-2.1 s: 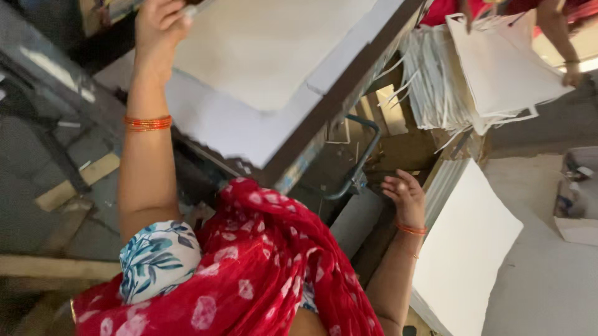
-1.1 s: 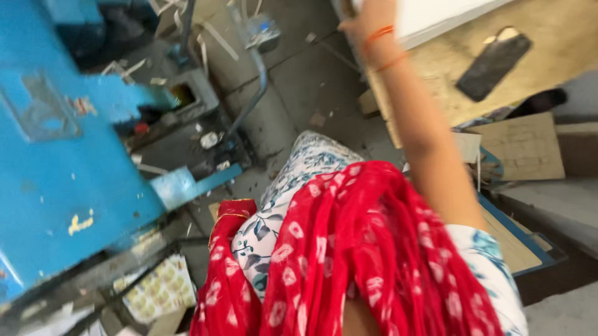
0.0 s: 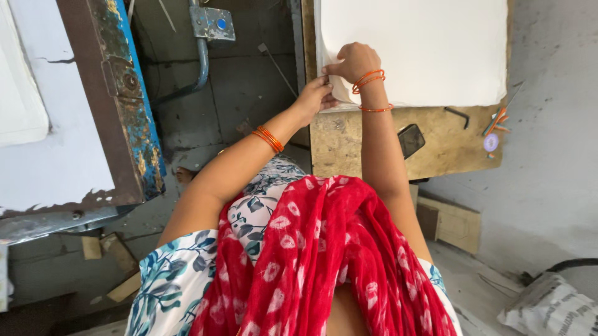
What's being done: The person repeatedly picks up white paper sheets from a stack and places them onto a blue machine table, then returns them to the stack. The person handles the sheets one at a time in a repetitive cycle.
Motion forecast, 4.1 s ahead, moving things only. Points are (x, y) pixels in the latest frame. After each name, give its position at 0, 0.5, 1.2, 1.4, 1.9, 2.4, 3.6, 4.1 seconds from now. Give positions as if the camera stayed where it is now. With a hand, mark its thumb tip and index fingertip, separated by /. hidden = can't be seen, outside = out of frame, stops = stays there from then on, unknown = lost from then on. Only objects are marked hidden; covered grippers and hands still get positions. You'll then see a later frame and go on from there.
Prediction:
white paper sheet: (416, 51) outside (347, 25) (344, 25) (343, 18) hidden outside outside
left hand: (329, 82)/(336, 78) (317, 86)/(320, 77) (252, 95)/(253, 80) (245, 91)/(247, 75) (234, 69)/(238, 35) (50, 95)/(11, 21) outside outside
right hand: (323, 70)/(342, 60) (417, 75)/(419, 72) (410, 112)/(412, 110) (405, 111)/(408, 104) (394, 104)/(399, 87) (350, 49)/(358, 20) (143, 76)/(146, 50) (292, 32)/(304, 24)

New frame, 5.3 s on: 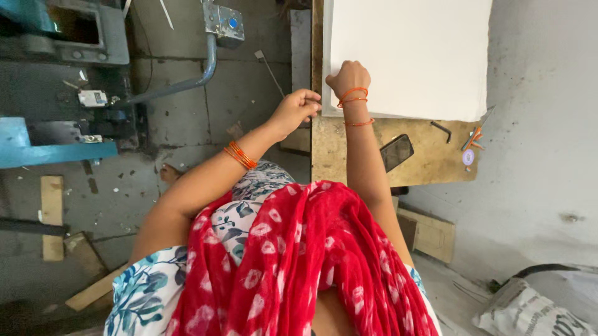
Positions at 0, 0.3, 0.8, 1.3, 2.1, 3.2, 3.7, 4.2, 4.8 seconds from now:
white paper sheet: (409, 56) (408, 48) (403, 5) outside outside hidden hidden hidden hidden
white paper sheet: hidden hidden hidden (424, 7) (424, 7) outside outside outside outside
left hand: (315, 104)/(318, 98) (320, 93)/(322, 87) (325, 96)/(327, 82) (141, 50)/(147, 24) outside unknown
right hand: (332, 76)/(345, 77) (335, 72)/(341, 74) (396, 76)/(395, 73) (344, 120)/(348, 105) (170, 50)/(171, 29) outside outside outside (155, 55)/(158, 20)

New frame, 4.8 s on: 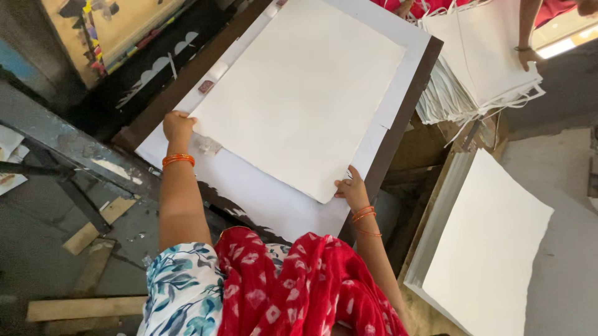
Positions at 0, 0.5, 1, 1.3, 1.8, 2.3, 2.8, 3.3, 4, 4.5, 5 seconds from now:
white paper sheet: (301, 93) (272, 125) (272, 125) hidden hidden hidden hidden hidden hidden hidden hidden
white paper sheet: (486, 247) (486, 247) (518, 284) (508, 282) (507, 274) (507, 272) (513, 249) (521, 214) (309, 93) (272, 125) hidden
white paper sheet: hidden hidden hidden hidden hidden hidden hidden (506, 226) (506, 226) (506, 226) (505, 260)
left hand: (199, 122)/(191, 118) (163, 142)/(151, 128) (279, 211)/(276, 189) (389, 278)/(401, 258) (426, 279)/(428, 267) (427, 271)/(432, 265) (462, 260)/(464, 256) (441, 170)/(467, 151) (209, 123)/(197, 122) (184, 139)/(172, 128) unknown
right hand: (337, 183)/(347, 168) (416, 213)/(417, 209) (443, 276)/(450, 282) (438, 267)/(444, 272) (435, 254)/(437, 258) (437, 251)/(438, 253) (465, 280)/(460, 282) outside/(551, 289) (347, 174)/(351, 163) (433, 214)/(443, 215) (441, 251)/(455, 258)

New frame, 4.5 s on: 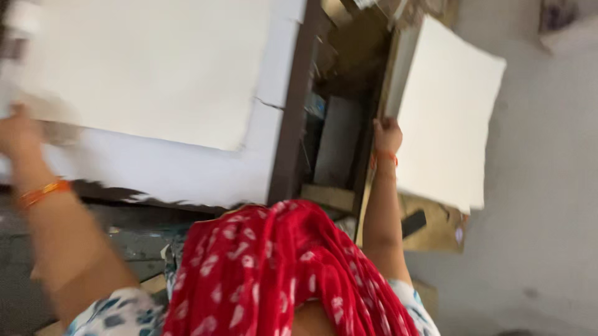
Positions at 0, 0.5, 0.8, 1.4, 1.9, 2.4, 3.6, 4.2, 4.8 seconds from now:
white paper sheet: (448, 117) (442, 148) (445, 153) (442, 144) (428, 113) (424, 110) (427, 112) (425, 110) (413, 106)
right hand: (373, 121)/(383, 118) (386, 152)/(399, 155) (380, 152)/(394, 155) (369, 148)/(386, 149) (465, 185)/(465, 190) (447, 187)/(470, 196) (440, 174)/(467, 170) (459, 181)/(462, 195) (446, 176)/(463, 188)

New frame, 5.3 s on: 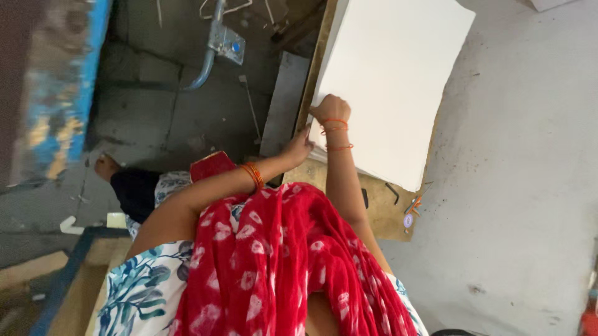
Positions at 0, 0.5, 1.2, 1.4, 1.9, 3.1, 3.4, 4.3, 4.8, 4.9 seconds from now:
white paper sheet: (392, 84) (397, 100) (389, 112) (390, 114) (385, 97) outside outside outside outside outside
left hand: (314, 143)/(312, 122) (314, 136)/(318, 127) (313, 133)/(315, 124) (316, 135)/(317, 125) (321, 130)/(323, 122) outside outside outside outside unknown
right hand: (307, 107)/(327, 109) (326, 113)/(342, 116) (324, 113)/(338, 122) (323, 113)/(336, 121) (326, 110)/(335, 109) (360, 103)/(372, 88) (303, 34)/(302, 20) (198, 66)/(208, 50) (330, 104)/(340, 109) (333, 123)/(349, 126)

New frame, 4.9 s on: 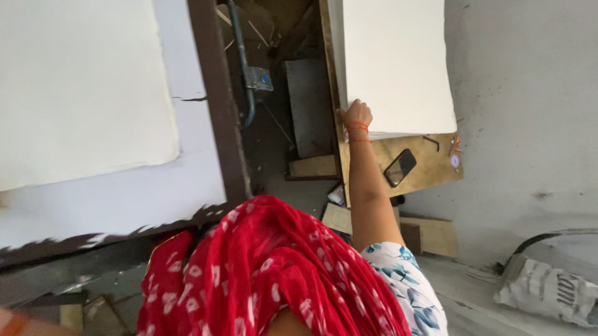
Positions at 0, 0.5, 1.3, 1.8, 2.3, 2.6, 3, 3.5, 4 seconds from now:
white paper sheet: (397, 63) (397, 85) (396, 85) (372, 47) (273, 39) outside outside outside outside
white paper sheet: hidden hidden hidden hidden (395, 55) (395, 55) (395, 55) (395, 55) (392, 73)
right hand: (338, 109)/(354, 105) (342, 108)/(353, 100) (325, 112)/(339, 97) (403, 111)/(410, 107) (350, 114)/(350, 101) (242, 64)/(239, 56) (235, 84)/(230, 73) (334, 89)/(350, 82) (334, 90)/(341, 88)

